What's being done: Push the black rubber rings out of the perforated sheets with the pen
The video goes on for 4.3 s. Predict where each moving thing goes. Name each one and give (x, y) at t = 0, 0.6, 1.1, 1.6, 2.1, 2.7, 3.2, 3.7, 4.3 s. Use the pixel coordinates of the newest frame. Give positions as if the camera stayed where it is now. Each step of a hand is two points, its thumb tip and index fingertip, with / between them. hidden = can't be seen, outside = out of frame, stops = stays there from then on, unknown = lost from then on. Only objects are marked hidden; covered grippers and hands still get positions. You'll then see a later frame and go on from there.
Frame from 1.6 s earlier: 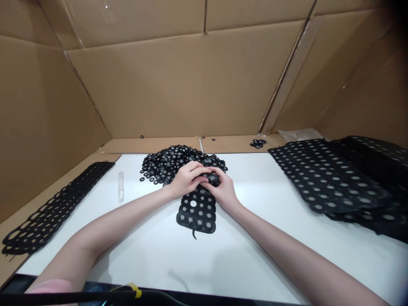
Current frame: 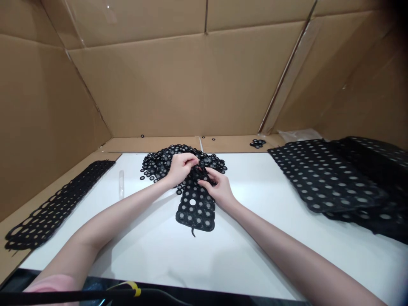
left hand: (197, 161)/(199, 166) (175, 144)/(178, 143) (192, 163)/(198, 158) (200, 176)/(201, 175) (203, 180)/(199, 177) (202, 178)/(200, 175) (200, 169)/(201, 174) (180, 142)/(182, 145) (180, 148)/(183, 151)
right hand: (198, 181)/(199, 170) (205, 177)/(206, 157) (201, 182)/(200, 170) (203, 181)/(204, 172) (202, 181)/(202, 176) stops

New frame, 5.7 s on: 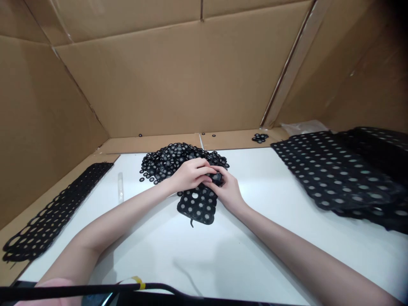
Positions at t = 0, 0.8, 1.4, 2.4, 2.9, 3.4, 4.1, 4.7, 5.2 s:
black perforated rubber strip: (200, 196) (199, 198) (199, 194) (199, 194) (202, 193) (202, 192) (200, 188) stops
left hand: (211, 176)/(215, 174) (208, 175)/(208, 182) (199, 160)/(203, 166) (175, 144)/(177, 145) (175, 150)/(181, 145) (207, 182)/(211, 171) (204, 174)/(202, 172) (204, 176)/(202, 172) (206, 170)/(199, 171)
right hand: (204, 179)/(208, 169) (203, 184)/(207, 186) (200, 183)/(202, 167) (202, 185)/(198, 173) (205, 181)/(204, 172) (206, 178)/(207, 168) (205, 177)/(205, 173) stops

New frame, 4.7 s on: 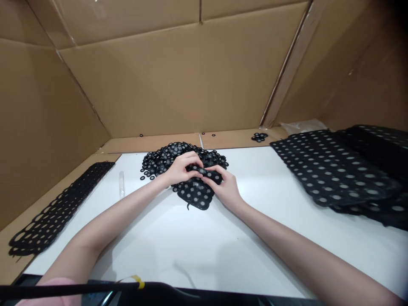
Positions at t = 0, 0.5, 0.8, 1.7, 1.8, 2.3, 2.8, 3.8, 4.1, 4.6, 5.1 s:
black perforated rubber strip: (199, 185) (197, 185) (197, 185) (198, 185) (197, 185) (198, 191) (198, 194) (197, 189) (199, 189) (198, 187) (199, 186)
black rubber ring: hidden hidden hidden hidden hidden hidden hidden (200, 159) (176, 136) hidden hidden
left hand: (203, 174)/(202, 170) (205, 168)/(199, 169) (202, 161)/(196, 161) (174, 141)/(177, 139) (185, 146)/(190, 145) (210, 175)/(214, 175) (205, 169)/(209, 176) (198, 156)/(197, 158) (174, 134)/(176, 135) (173, 140)/(176, 139) (169, 142)/(174, 140)
right hand: (203, 177)/(205, 173) (203, 178)/(206, 174) (202, 177)/(204, 169) (202, 179)/(205, 174) (202, 179)/(204, 174) (202, 178)/(204, 180) (202, 179)/(204, 183) (200, 181)/(199, 175) (202, 179)/(207, 160) (203, 177)/(211, 155) (205, 176)/(212, 154)

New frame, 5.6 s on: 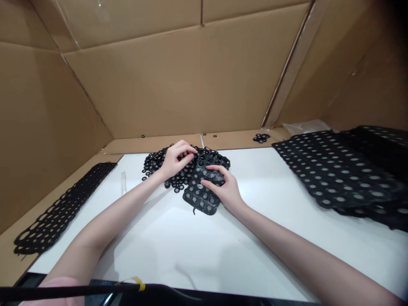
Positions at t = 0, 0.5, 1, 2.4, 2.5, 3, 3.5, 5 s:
left hand: (194, 154)/(197, 154) (207, 175)/(209, 170) (207, 173)/(207, 171) (207, 176)/(204, 174) (208, 176)/(206, 172) (205, 167)/(202, 168) (179, 137)/(177, 137) (212, 177)/(217, 176)

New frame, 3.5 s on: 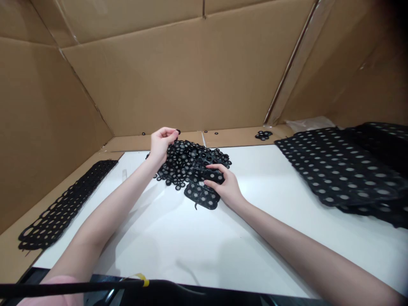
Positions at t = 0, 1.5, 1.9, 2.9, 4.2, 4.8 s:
left hand: (181, 134)/(178, 134) (214, 175)/(218, 174) (214, 175)/(217, 172) (211, 169)/(212, 177) (181, 136)/(184, 140) (178, 137)/(180, 131)
right hand: (206, 181)/(208, 169) (204, 179)/(208, 166) (205, 177)/(206, 175) (207, 179)/(209, 181) (200, 184)/(200, 167) (199, 186)/(200, 174)

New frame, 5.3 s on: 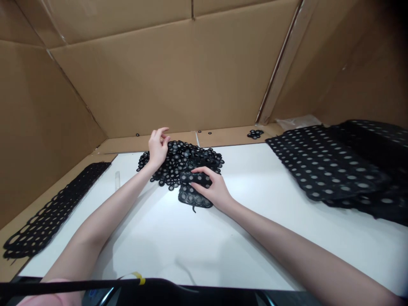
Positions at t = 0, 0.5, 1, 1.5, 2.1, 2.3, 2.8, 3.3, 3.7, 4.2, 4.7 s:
black rubber ring: hidden hidden hidden hidden hidden hidden (161, 134) (147, 153) (135, 170) (118, 192) (118, 192)
left hand: (168, 136)/(169, 130) (195, 182)/(200, 170) (194, 178)/(194, 176) (194, 179)/(192, 180) (195, 181)/(196, 175) (196, 178)/(194, 178) (165, 140)/(163, 141) (159, 147)/(163, 140) (174, 160)/(179, 155) (190, 177)/(195, 173) (189, 174)/(194, 171)

